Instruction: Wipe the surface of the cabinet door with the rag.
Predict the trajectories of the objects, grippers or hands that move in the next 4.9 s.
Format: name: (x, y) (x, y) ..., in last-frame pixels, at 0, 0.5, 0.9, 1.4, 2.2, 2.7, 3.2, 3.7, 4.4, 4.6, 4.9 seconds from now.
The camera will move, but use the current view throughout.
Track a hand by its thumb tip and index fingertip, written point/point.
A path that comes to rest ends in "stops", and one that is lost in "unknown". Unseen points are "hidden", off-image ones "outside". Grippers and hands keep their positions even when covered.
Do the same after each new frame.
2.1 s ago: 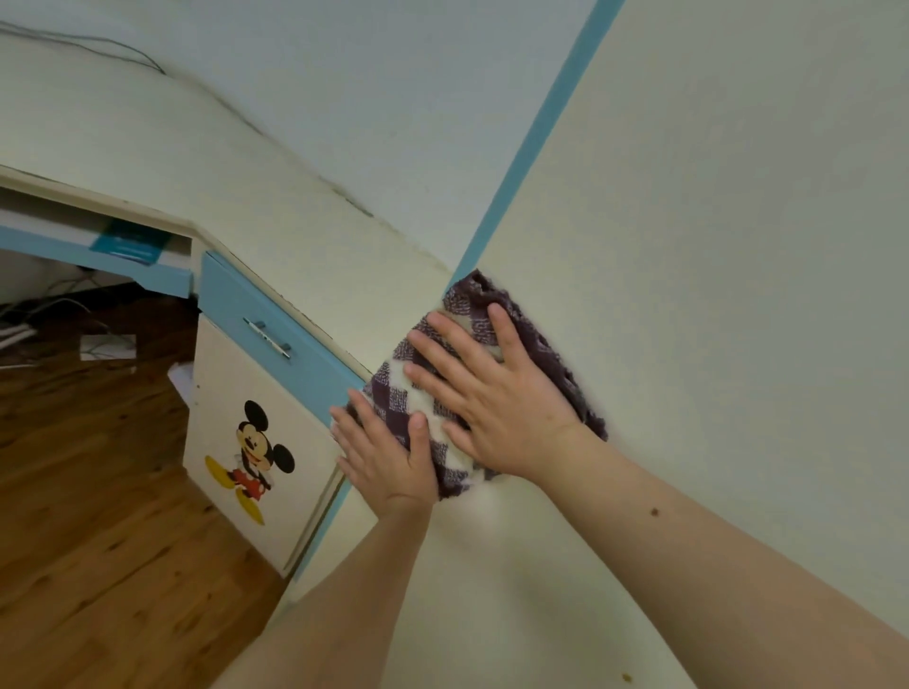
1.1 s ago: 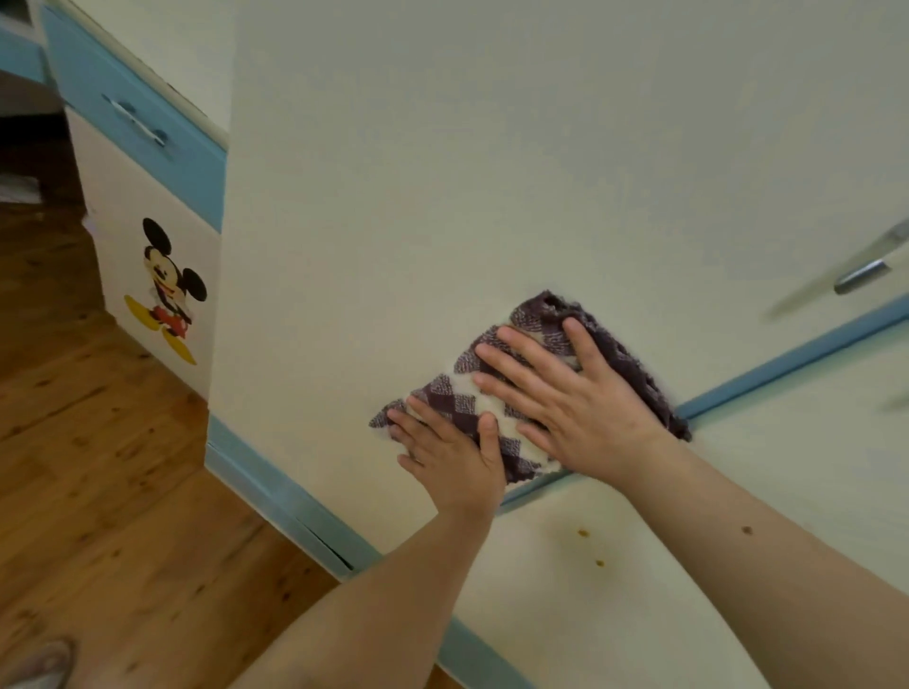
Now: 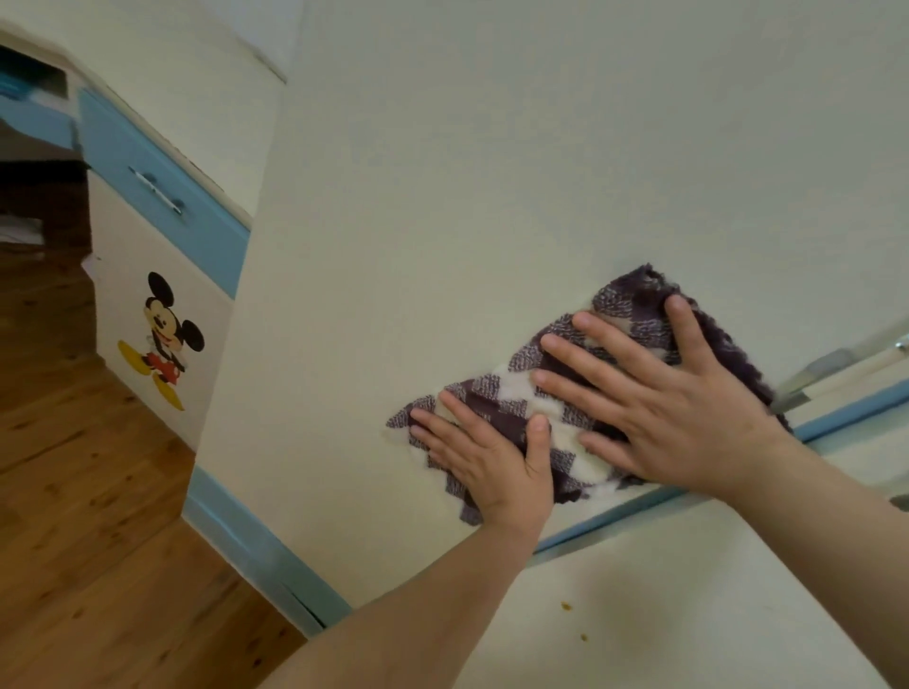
purple and white checkered rag: (585, 402) (403, 291) (317, 291) (273, 305) (404, 476) (466, 545) (432, 514) (308, 410) (234, 415) (239, 424) (273, 461)
left hand: (533, 410)/(437, 384) (350, 304)/(291, 308) (270, 305)/(234, 317) (236, 321)/(208, 337) (373, 491)/(322, 481) (436, 570)/(385, 556) (397, 524)/(347, 513) (279, 419)/(244, 421) (212, 426)/(194, 432) (213, 434)/(191, 436) (246, 472)/(220, 471)
right hand: (577, 418)/(541, 350) (387, 310)/(359, 246) (295, 315)/(256, 262) (238, 324)/(190, 272) (390, 503)/(356, 460) (472, 570)/(435, 532) (437, 534)/(397, 495) (301, 432)/(262, 391) (219, 435)/(182, 399) (224, 446)/(188, 412) (261, 485)/(226, 451)

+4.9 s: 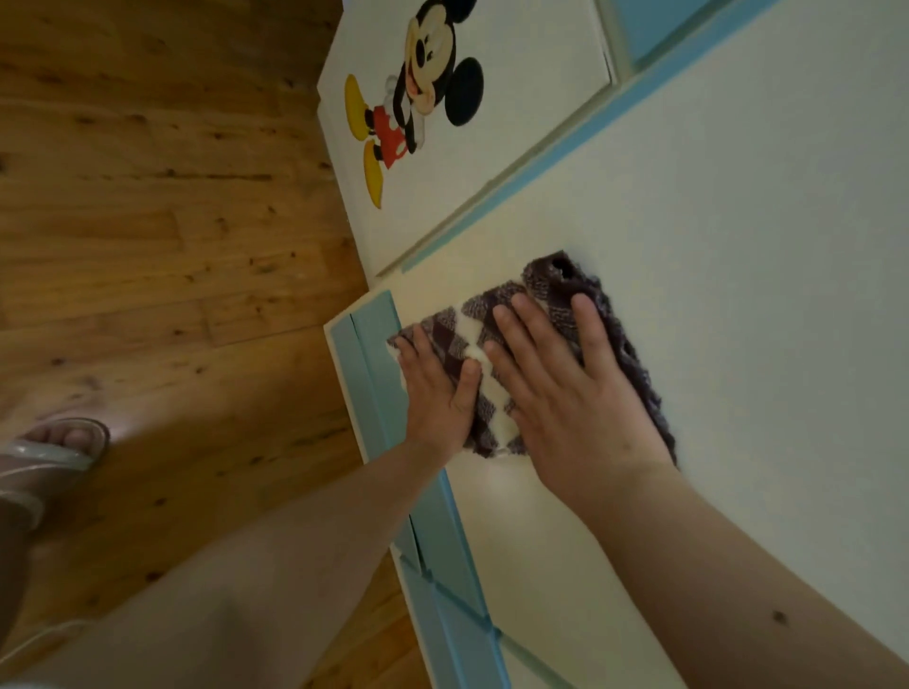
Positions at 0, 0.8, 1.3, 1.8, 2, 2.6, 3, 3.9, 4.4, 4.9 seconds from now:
purple and white checkered rag: (525, 365) outside outside outside outside hidden hidden hidden hidden hidden
left hand: (476, 358)/(415, 319) (587, 679)/(499, 573) outside/(587, 622) outside/(714, 283) outside/(834, 38) unknown
right hand: (501, 402)/(483, 311) outside/(610, 675) outside outside unknown

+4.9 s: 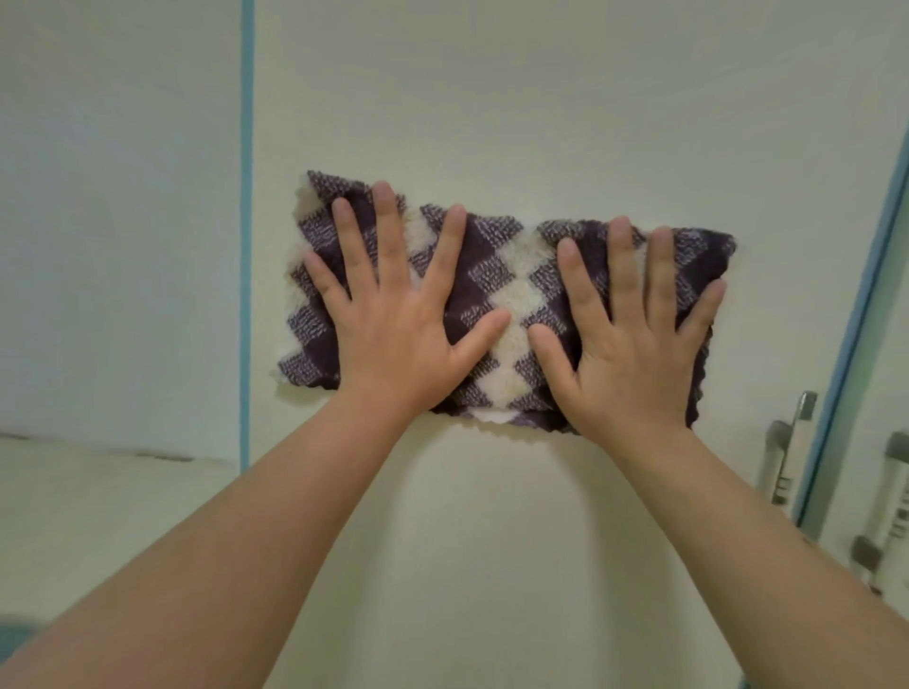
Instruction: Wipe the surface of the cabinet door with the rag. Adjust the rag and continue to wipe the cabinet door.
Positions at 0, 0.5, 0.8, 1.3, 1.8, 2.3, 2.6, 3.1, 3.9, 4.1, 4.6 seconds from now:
purple and white checkered rag: (504, 313) (477, 475) (475, 570) (482, 627) (518, 334) (541, 62) outside (575, 152) (617, 287) (642, 303) (715, 297)
left hand: (508, 303)/(447, 197) (490, 483)/(428, 376) (491, 573)/(434, 468) (492, 628)/(437, 522) (531, 339)/(466, 228) (553, 37)/outside outside (583, 134)/outside (647, 251)/(638, 218) (663, 214)/(641, 197) (732, 173)/(743, 158)
right hand: (535, 316)/(572, 236) (507, 484)/(540, 416) (511, 577)/(539, 513) (522, 632)/(547, 567) (559, 340)/(592, 256) (594, 53)/outside outside (622, 149)/(670, 44) (720, 265)/(694, 233) (738, 247)/(713, 224) (749, 237)/(801, 189)

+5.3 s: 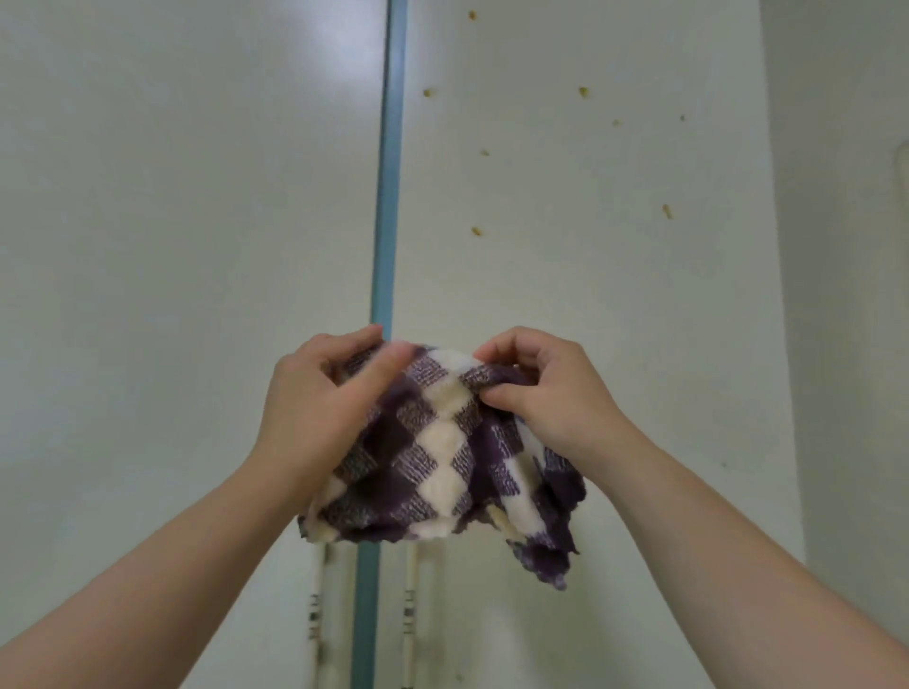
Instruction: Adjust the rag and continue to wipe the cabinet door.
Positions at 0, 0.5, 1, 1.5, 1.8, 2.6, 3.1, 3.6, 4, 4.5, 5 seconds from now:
purple and white checkered rag: (443, 452) (516, 487) (505, 468) (534, 448) (526, 443) (520, 431) (518, 360) (507, 199) (503, 83) (513, 27) (569, 45)
left hand: (423, 343)/(394, 320) (490, 427)/(476, 427) (414, 378)/(418, 363) (427, 366)/(418, 376) (401, 399)/(417, 396) (531, 420)/(484, 364) (527, 347)/(487, 290) (519, 189)/(482, 121) (507, 69)/(484, 7) (510, 21)/outside (568, 39)/outside
right hand: (479, 391)/(470, 361) (547, 392)/(539, 364) (597, 419)/(588, 390) (653, 383)/(638, 385) (662, 414)/(647, 412) (540, 414)/(542, 377) (540, 349)/(551, 297) (524, 183)/(530, 135) (519, 68)/(529, 27) (519, 17)/outside (576, 35)/(592, 2)

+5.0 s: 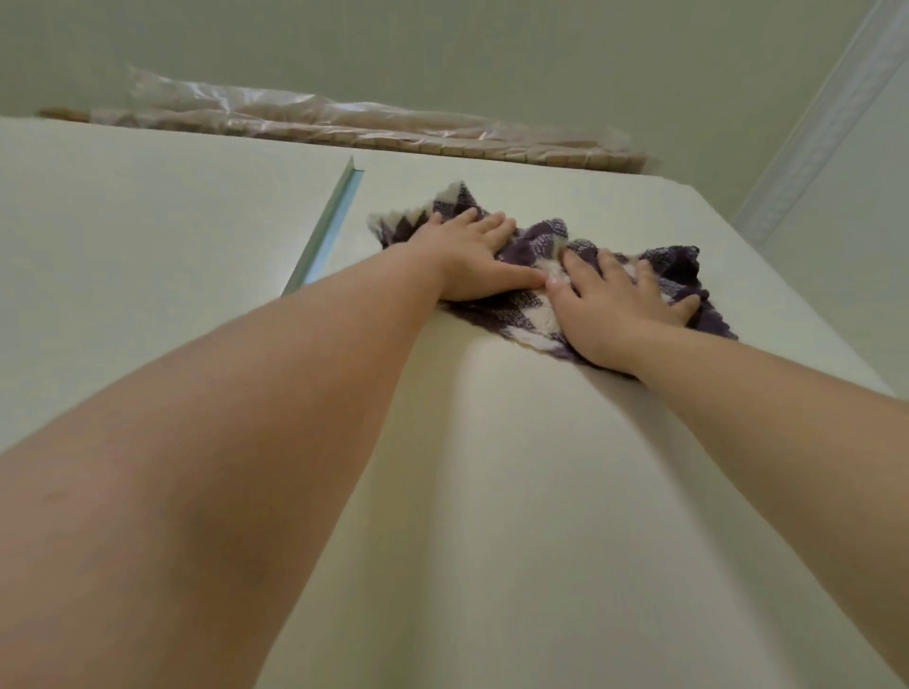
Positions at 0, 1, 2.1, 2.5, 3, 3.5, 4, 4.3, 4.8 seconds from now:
purple and white checkered rag: (547, 284) (436, 318) (645, 288) (659, 349) (476, 312) (431, 259) (532, 264) (592, 266) (587, 250)
left hand: (546, 274)/(514, 214) (443, 297)/(418, 243) (659, 270)/(607, 229) (668, 330)/(607, 271) (477, 293)/(428, 241) (424, 249)/(372, 210) (531, 259)/(485, 214) (592, 258)/(541, 214) (596, 243)/(541, 209)
right hand: (556, 270)/(567, 245) (442, 306)/(443, 268) (660, 274)/(656, 239) (669, 331)/(663, 285) (482, 295)/(481, 254) (425, 243)/(425, 213) (532, 255)/(536, 221) (595, 259)/(591, 224) (600, 242)/(594, 211)

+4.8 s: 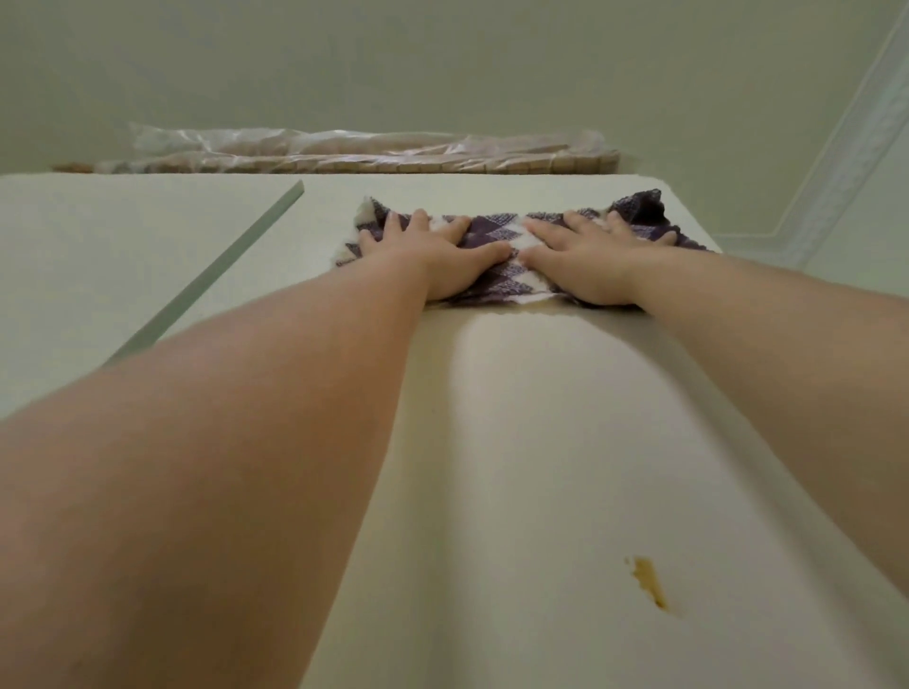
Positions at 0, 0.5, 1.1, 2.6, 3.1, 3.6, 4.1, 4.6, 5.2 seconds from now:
purple and white checkered rag: (514, 256) (530, 363) (304, 499) (234, 520) outside outside outside hidden hidden
left hand: (511, 246)/(467, 216) (535, 344)/(486, 277) (284, 469)/(294, 340) (196, 502)/(226, 362) outside/(97, 433) outside/(202, 535) unknown
right hand: (520, 246)/(525, 214) (544, 349)/(566, 294) (312, 488)/(377, 383) (268, 511)/(347, 398) outside/(249, 499) outside/(415, 620) outside unknown

